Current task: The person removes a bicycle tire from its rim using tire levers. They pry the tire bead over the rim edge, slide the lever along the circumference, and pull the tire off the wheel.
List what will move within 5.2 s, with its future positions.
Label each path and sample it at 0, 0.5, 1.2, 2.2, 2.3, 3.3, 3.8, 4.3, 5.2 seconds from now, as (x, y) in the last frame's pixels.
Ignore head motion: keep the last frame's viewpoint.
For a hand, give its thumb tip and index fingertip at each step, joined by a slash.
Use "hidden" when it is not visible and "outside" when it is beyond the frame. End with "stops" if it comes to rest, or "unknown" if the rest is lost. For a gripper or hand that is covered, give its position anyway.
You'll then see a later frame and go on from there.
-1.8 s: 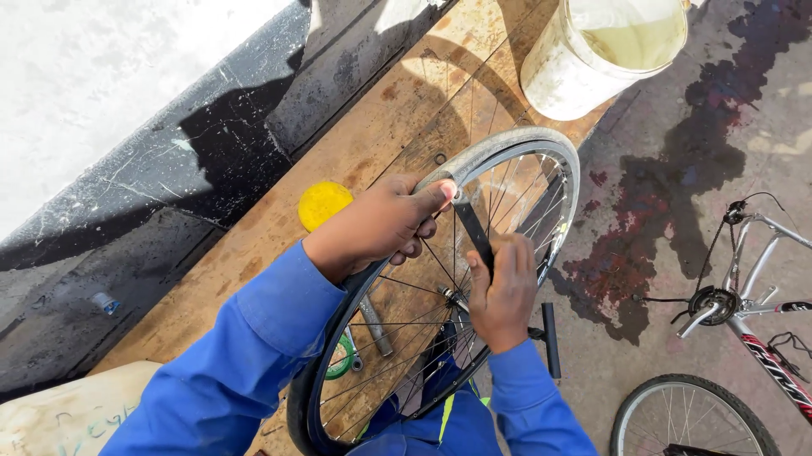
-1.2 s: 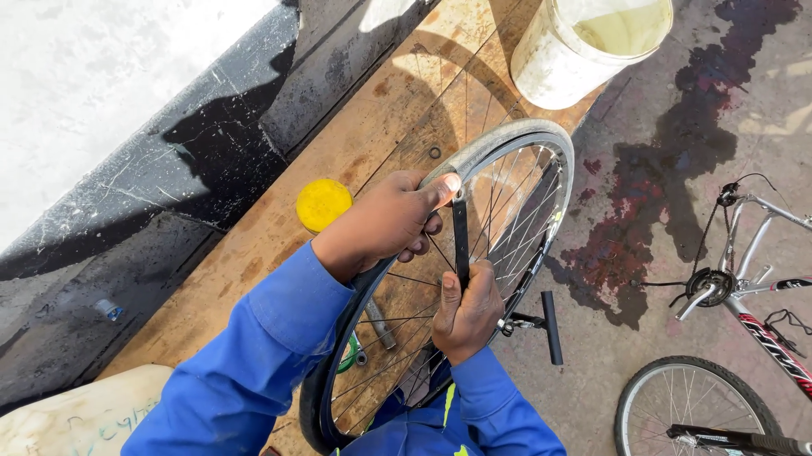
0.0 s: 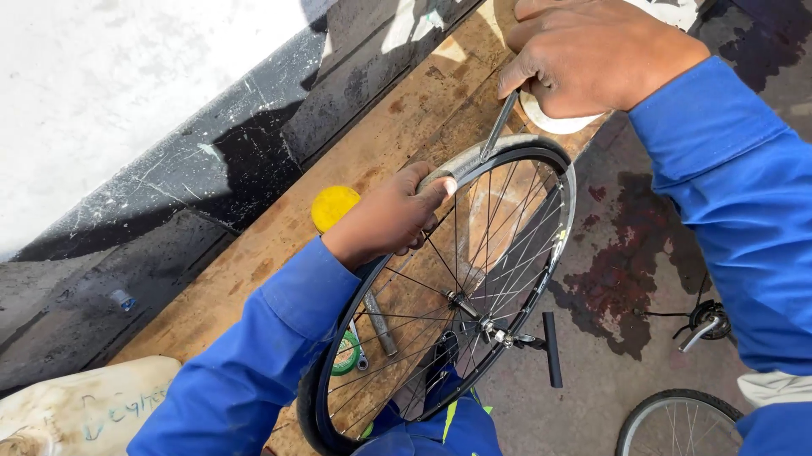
bicycle wheel with grey tire: (439, 294) (441, 288) (438, 291) (462, 295) (464, 297) (477, 277) (477, 273) (485, 267) (471, 274)
flat black-handled wrench: (505, 114) (523, 100) (611, 71) (513, 216) (511, 218) (489, 191) (487, 197) (486, 179) (538, 120)
left hand: (446, 180)/(447, 190) (451, 179)/(445, 194) (445, 183)/(434, 186) (478, 187)/(453, 196) (479, 187)/(450, 192) (477, 173)/(469, 145) (488, 149)/(463, 143) (482, 142)/(459, 143) (472, 127)/(439, 146)
right hand: (555, 89)/(502, 89) (493, 147)/(519, 119) (482, 147)/(537, 145) (505, 210)/(510, 191) (497, 210)/(507, 190) (491, 207)/(500, 172) (490, 214)/(497, 178) (494, 189)/(488, 162) (562, 124)/(536, 118)

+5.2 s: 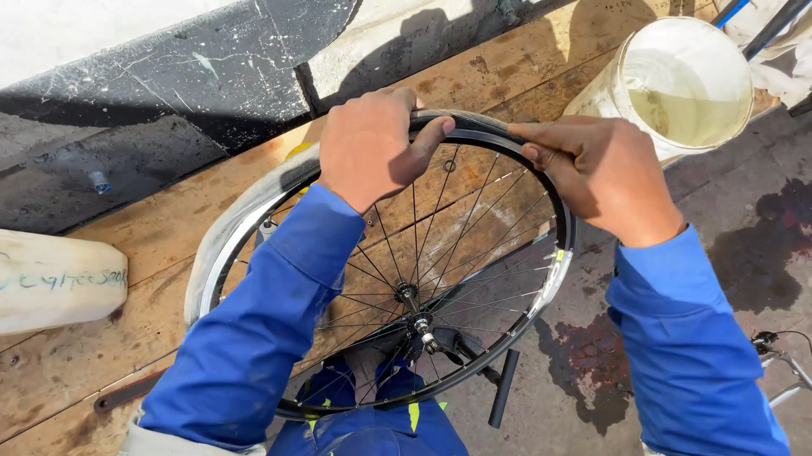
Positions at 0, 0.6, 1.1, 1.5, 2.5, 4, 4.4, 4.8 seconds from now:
flat black-handled wrench: (514, 133) (483, 97) (478, 96) (475, 94) (435, 189) (572, 123) (569, 104) (567, 112)
left hand: (439, 116)/(403, 127) (443, 98)/(397, 138) (443, 95)/(402, 144) (442, 96)/(401, 139) (420, 147)/(418, 114) (503, 114)/(447, 134) (503, 104)/(451, 136) (506, 103)/(454, 139)
right hand: (536, 146)/(514, 130) (508, 73)/(497, 80) (502, 78)/(486, 82) (515, 68)/(485, 85) (433, 212)/(448, 175) (607, 120)/(585, 118) (595, 91)/(573, 107) (586, 101)/(564, 116)

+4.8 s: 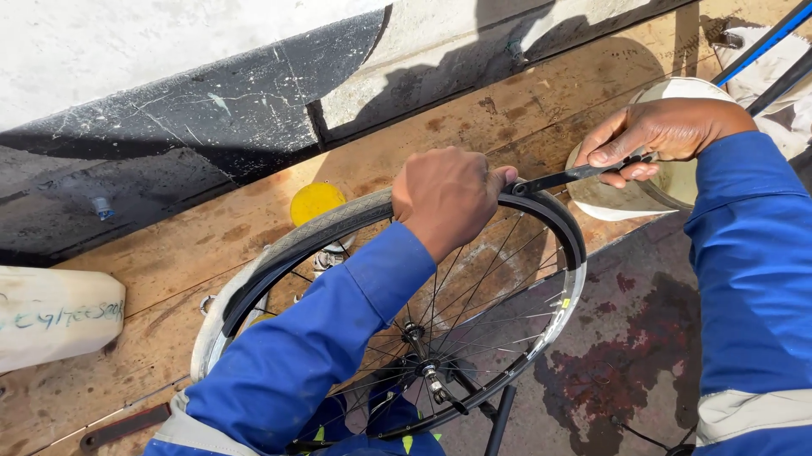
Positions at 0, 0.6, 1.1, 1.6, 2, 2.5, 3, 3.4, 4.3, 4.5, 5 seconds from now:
bicycle wheel with grey tire: (393, 323) (397, 316) (396, 335) (397, 344) (401, 371) (394, 439) outside outside outside outside outside
flat black-handled wrench: (577, 174) (566, 229) (505, 257) (514, 255) (508, 285) (502, 398) outside outside outside outside outside
left hand: (520, 169)/(467, 200) (523, 173)/(473, 195) (499, 202)/(487, 195) (443, 234)/(420, 196) (427, 302)/(393, 276) (389, 407)/(394, 436) outside outside outside outside outside
right hand: (597, 166)/(574, 176) (577, 246)/(567, 236) (491, 270)/(508, 254) (497, 268)/(508, 254) (494, 292)/(507, 281) (480, 399)/(506, 377) outside outside outside outside outside

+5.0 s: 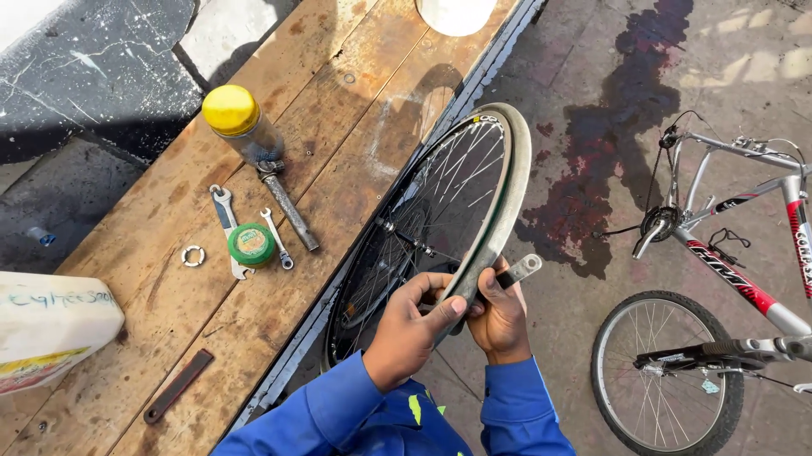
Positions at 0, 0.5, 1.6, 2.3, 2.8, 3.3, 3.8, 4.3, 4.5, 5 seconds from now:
bicycle wheel with grey tire: (429, 247) (444, 254) (435, 269) (426, 267) (418, 268) (430, 270) (443, 261) (454, 237) (463, 242) (447, 263)
flat black-handled wrench: (504, 281) (495, 305) (477, 280) (470, 283) (429, 346) (474, 233) (483, 263) (471, 296) (503, 231) (514, 213)
left hand: (463, 299)/(465, 287) (462, 285)/(459, 287) (439, 315)/(439, 286) (439, 284)/(433, 291) (437, 250)/(426, 267) (443, 254)/(447, 251) (465, 238)/(455, 243) (472, 200)/(468, 189) (454, 244)/(460, 237) (483, 267)/(478, 262)
right hand: (484, 268)/(472, 255) (489, 286)/(464, 268) (451, 266)/(450, 272) (453, 263)/(437, 269) (407, 343)/(414, 347) (457, 210)/(455, 220) (476, 236)/(473, 247) (444, 280)/(446, 277) (481, 208)/(482, 219) (488, 193)/(498, 210)

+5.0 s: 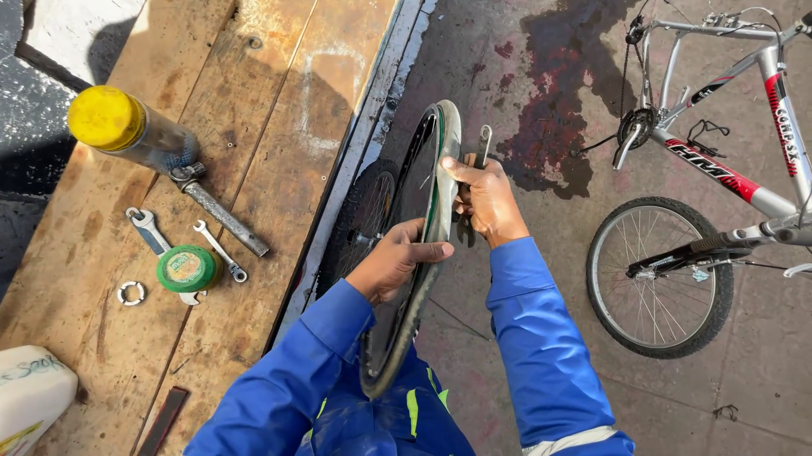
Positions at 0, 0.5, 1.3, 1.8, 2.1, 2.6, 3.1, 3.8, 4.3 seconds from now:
bicycle wheel with grey tire: (412, 247) (420, 219) (401, 243) (402, 253) (404, 263) (406, 267) (384, 256) (403, 252) (407, 255)
flat black-handled wrench: (476, 175) (462, 210) (412, 296) (443, 228) (442, 234) (479, 232) (560, 288) (437, 266) (440, 259)
left hand: (452, 245)/(448, 237) (412, 197)/(404, 225) (396, 195)/(387, 210) (401, 231)/(405, 228) (411, 257)/(415, 245) (410, 258)/(420, 252) (377, 237)/(387, 240) (402, 239)/(410, 246) (425, 236)/(420, 246)
right hand: (442, 158)/(457, 175) (458, 169)/(437, 193) (386, 294)/(388, 293) (408, 221)/(415, 221) (409, 219)/(418, 231) (469, 194)/(458, 221) (544, 276)/(546, 289) (401, 258)/(408, 262) (412, 255)/(416, 249)

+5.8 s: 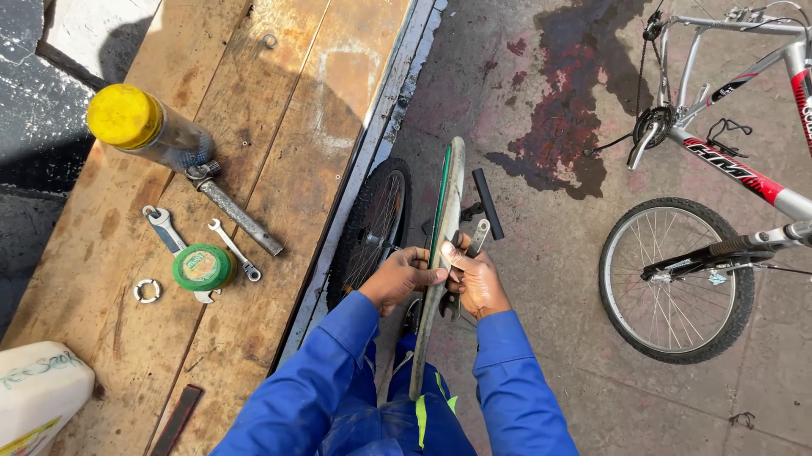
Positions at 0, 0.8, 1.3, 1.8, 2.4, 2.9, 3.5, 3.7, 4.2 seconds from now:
bicycle wheel with grey tire: (436, 266) (430, 275) (431, 256) (427, 240) (429, 273) (422, 257) (416, 254) (413, 237) (406, 243)
flat black-handled wrench: (467, 260) (483, 257) (461, 288) (461, 292) (476, 257) (477, 265) (461, 263) (457, 273) (441, 291)
left hand: (450, 274)/(442, 263) (474, 257)/(464, 257) (460, 235)/(451, 245) (462, 195)/(457, 199) (447, 259)/(449, 256) (463, 276)/(457, 269) (406, 217)/(410, 262) (406, 207)/(411, 253) (395, 200)/(394, 252)
right hand: (441, 244)/(445, 248) (464, 230)/(464, 243) (456, 265)/(444, 269) (431, 284)/(437, 279) (457, 241)/(459, 247) (445, 247)/(450, 248) (449, 235)/(439, 243) (443, 250)/(434, 251) (408, 288)/(408, 285)

